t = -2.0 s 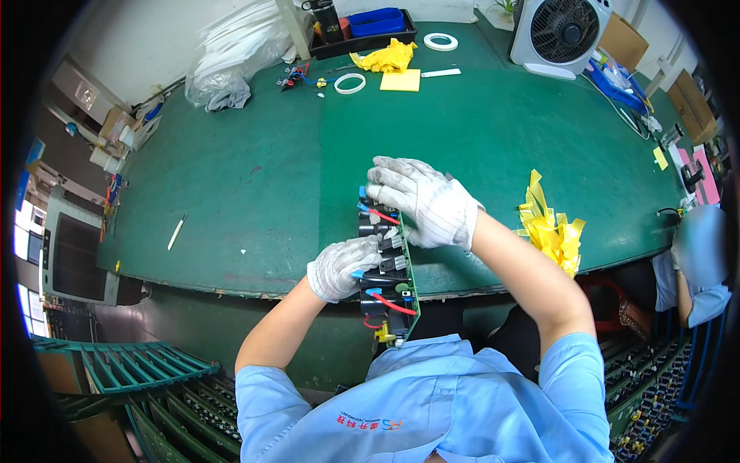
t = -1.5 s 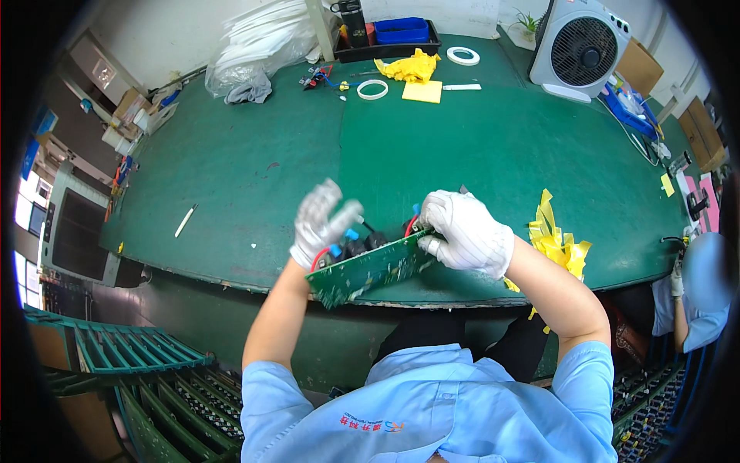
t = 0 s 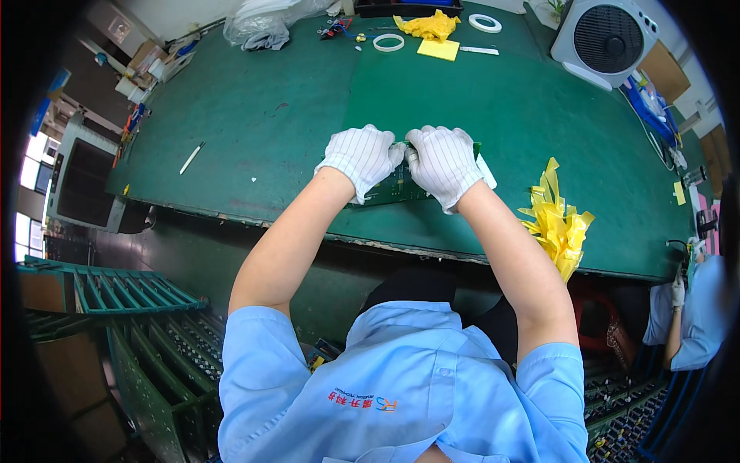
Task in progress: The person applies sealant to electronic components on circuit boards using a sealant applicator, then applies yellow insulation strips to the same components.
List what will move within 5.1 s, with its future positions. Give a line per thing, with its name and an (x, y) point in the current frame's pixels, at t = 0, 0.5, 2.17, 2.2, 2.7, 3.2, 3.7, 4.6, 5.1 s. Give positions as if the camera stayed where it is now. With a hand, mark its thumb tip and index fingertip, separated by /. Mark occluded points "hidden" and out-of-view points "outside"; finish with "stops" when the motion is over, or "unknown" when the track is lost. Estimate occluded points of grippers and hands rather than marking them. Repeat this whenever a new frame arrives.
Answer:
green circuit board with cable: (416, 189) (417, 190) (438, 194) (431, 197) (430, 210) (426, 232) (416, 233) (416, 237) (417, 239)
green circuit board with cable: (382, 191) (383, 191) (371, 126) (369, 129) (369, 139) stops
white utility knife: (486, 171) (486, 171) (486, 171) (486, 171) (476, 151) (486, 203) (464, 269) (453, 254) (451, 254)
left hand: (399, 147)/(379, 150) (401, 147)/(380, 151) (383, 143)/(397, 116) (384, 151)/(397, 125) (436, 224)/(434, 198) (441, 215)/(449, 199) (447, 230)/(453, 216) stops
right hand: (412, 150)/(415, 146) (411, 149)/(417, 149) (397, 211)/(409, 188) (385, 225)/(397, 196) (480, 159)/(486, 154) (488, 204)/(490, 198) (455, 274)/(463, 259) (447, 268)/(451, 258) (447, 269)/(451, 259)

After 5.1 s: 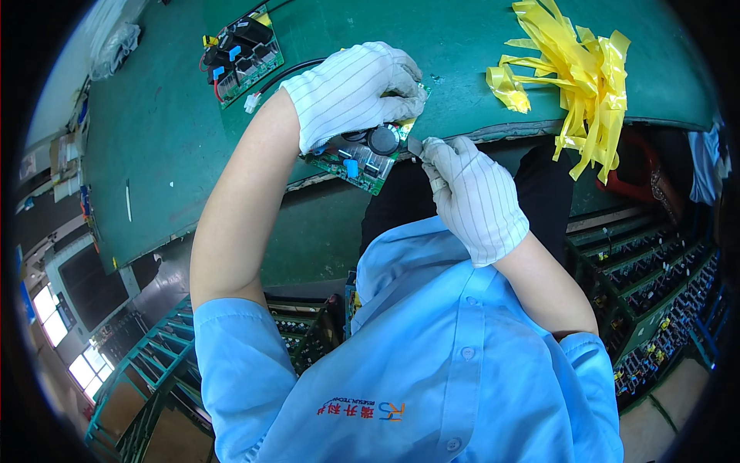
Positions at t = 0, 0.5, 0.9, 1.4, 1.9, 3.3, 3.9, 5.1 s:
green circuit board with cable: (368, 145) (366, 145) (367, 144) (367, 144) (369, 141) (371, 116) (376, 112) (362, 111)
white utility knife: (422, 152) (420, 154) (419, 152) (418, 149) (421, 144) (388, 117) (389, 116) (356, 100)
small piece of yellow tape: (405, 126) (405, 126) (405, 126) (405, 126) (405, 126) (369, 89) (377, 84) (356, 79)
left hand: (412, 107)/(410, 96) (409, 106)/(411, 95) (411, 105)/(410, 95) (410, 106)/(410, 96) (414, 87)/(414, 85) (375, 111)/(374, 2) (384, 98)/(362, 7) (367, 108)/(338, 31)
right hand: (431, 167)/(431, 151) (429, 169)/(428, 153) (433, 169)/(431, 152) (432, 168)/(432, 154) (421, 155)/(434, 131) (411, 140)/(391, 109) (410, 148)/(397, 126) (405, 144)/(385, 132)

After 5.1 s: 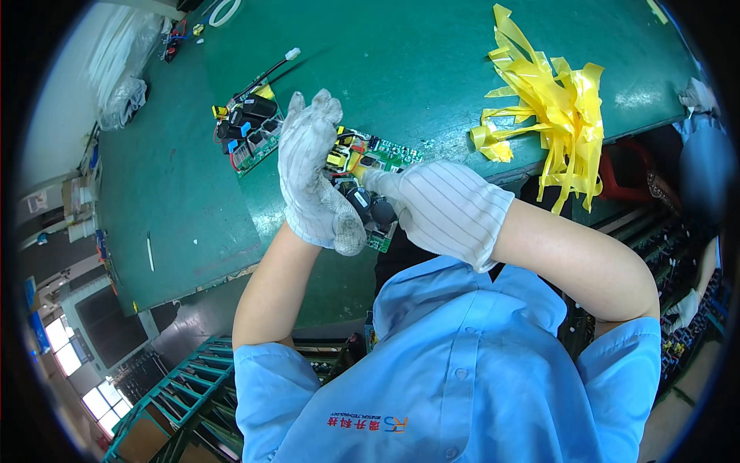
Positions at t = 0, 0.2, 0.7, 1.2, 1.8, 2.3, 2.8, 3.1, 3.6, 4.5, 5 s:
green circuit board with cable: (368, 188) (377, 186) (370, 174) (371, 179) (341, 178) (369, 194) (371, 198) (371, 200) (379, 203) (374, 203) (371, 199)
white utility knife: (362, 174) hidden hidden hidden (599, 190) (418, 190) (408, 200) (408, 197) (427, 176) (388, 169) hidden
small piece of yellow tape: (360, 166) (389, 161) (592, 100) (593, 97) hidden hidden hidden hidden hidden hidden hidden
left hand: (372, 181)/(340, 119) (381, 195)/(341, 114) (397, 234)/(386, 176) (384, 233)/(387, 183) (334, 165)/(346, 151) (309, 148)/(362, 138) (320, 149)/(385, 137) (323, 151)/(385, 142) (321, 151)/(375, 141) (314, 153)/(361, 146) (315, 150)/(368, 136)
right hand: (406, 207)/(389, 196) (455, 198)/(420, 176) (592, 135)/(583, 106) (591, 141)/(586, 102) (593, 200)/(591, 151) (423, 201)/(414, 181) (416, 212)/(403, 191) (412, 207)/(396, 172) (423, 170)/(401, 141) (399, 174)/(390, 157) (399, 165)/(372, 139)

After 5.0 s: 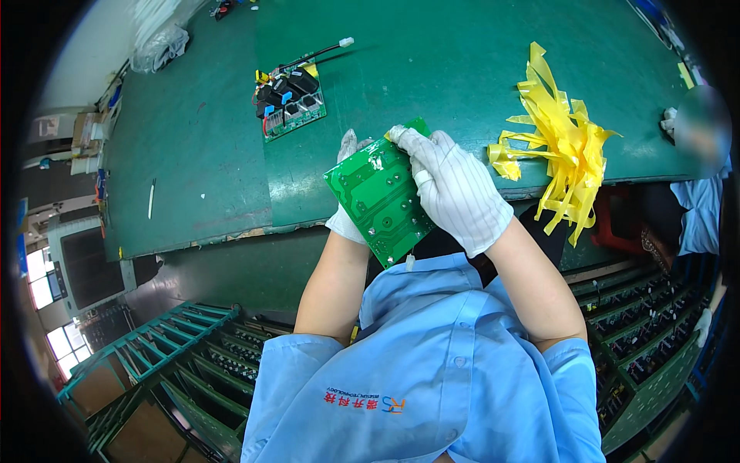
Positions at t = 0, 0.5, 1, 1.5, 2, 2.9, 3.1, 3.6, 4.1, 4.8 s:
green circuit board with cable: (383, 191) (357, 119) (626, 85) (619, 104) stops
green circuit board with cable: (289, 100) (289, 100) (289, 100) (289, 100) (286, 112) (367, 177) (368, 174) (403, 185) stops
white utility knife: hidden hidden hidden hidden (462, 245) (465, 258) (491, 247) (470, 226) (433, 198) (435, 191)
left hand: (343, 135)/(394, 133) (289, 86)/(359, 59) (655, 94)/(629, 77) (499, 31)/(464, 34) (318, 93)/(305, 89) (422, 206)/(436, 186) (430, 200)/(437, 182) (412, 104)/(394, 106) (422, 138)/(427, 132) (423, 137)/(430, 131)
right hand: (419, 162)/(401, 134) (513, 199)/(510, 170) (537, 283)/(539, 256) (529, 266)/(532, 245) (467, 252)/(467, 227) (461, 259)/(460, 238) (483, 255)/(489, 229) (469, 236)/(474, 213) (441, 210)/(438, 196) (445, 207)/(443, 182)

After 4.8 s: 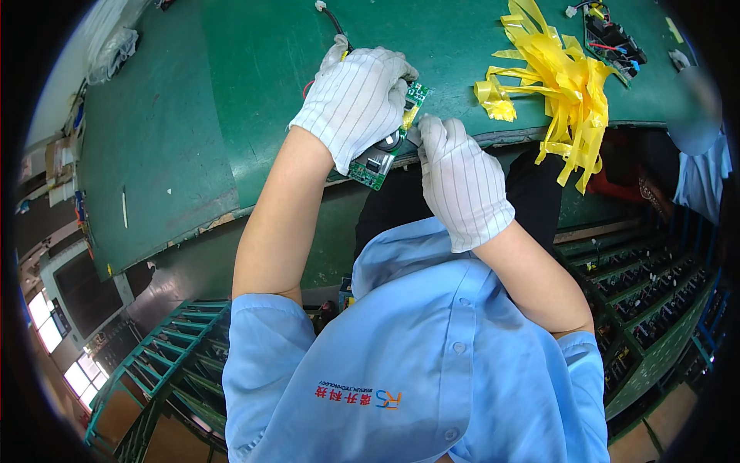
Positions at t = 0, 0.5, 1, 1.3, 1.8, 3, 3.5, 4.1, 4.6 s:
green circuit board with cable: (379, 135) (374, 129) (381, 123) (371, 120) (372, 116) (374, 115) (345, 136) (342, 175) (342, 179)
white utility knife: (417, 140) (406, 121) hidden hidden hidden hidden (574, 178) (395, 170) (381, 175)
small piece of yellow tape: (409, 116) (395, 107) (380, 103) (367, 96) (361, 90) (607, 85) hidden hidden hidden
left hand: (396, 81)/(404, 74) (375, 67)/(400, 56) (354, 49)/(373, 29) (337, 35)/(349, 11) (317, 41)/(340, 15) (383, 145)/(380, 109) (257, 97)/(331, 70) (283, 147)/(325, 121) (286, 153)/(350, 121)
right hand: (431, 158)/(426, 129) (439, 151)/(411, 117) (417, 143)/(401, 116) (409, 124)/(386, 89) (404, 125)/(375, 102) (603, 145)/(602, 105) (567, 189)/(572, 155) (404, 183)/(397, 161) (393, 187)/(385, 172)

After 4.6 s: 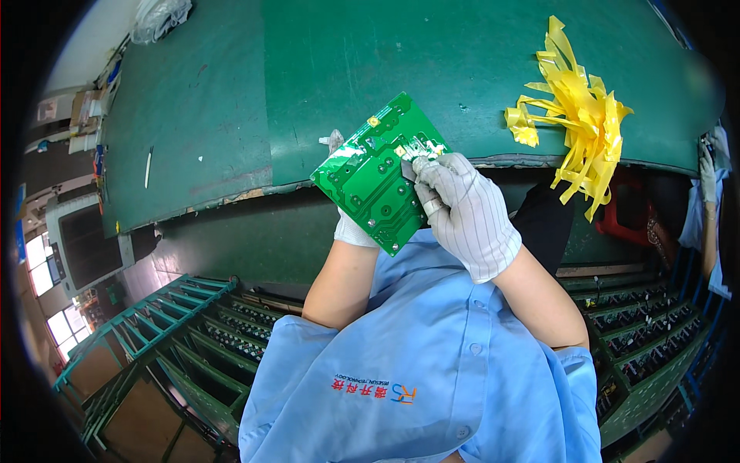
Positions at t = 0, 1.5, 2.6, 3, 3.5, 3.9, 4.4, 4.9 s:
green circuit board with cable: (380, 171) (390, 175) (402, 174) (402, 171) (407, 168) (402, 176) (425, 227) (415, 226)
white utility knife: (414, 175) (434, 120) (442, 140) (432, 134) (508, 118) (509, 168) (474, 188) (469, 189)
left hand: (328, 141)/(394, 122) (356, 112)/(392, 116) (369, 112)/(402, 121) (367, 111)/(409, 118) (368, 109)/(416, 111) (359, 110)/(422, 110) (394, 144)/(439, 154) (375, 141)/(426, 155)
right hand: (423, 187)/(418, 172) (440, 133)/(437, 96) (449, 147)/(448, 110) (439, 151)/(434, 110) (506, 132)/(505, 99) (508, 179)/(514, 145) (481, 200)/(486, 174) (473, 206)/(478, 177)

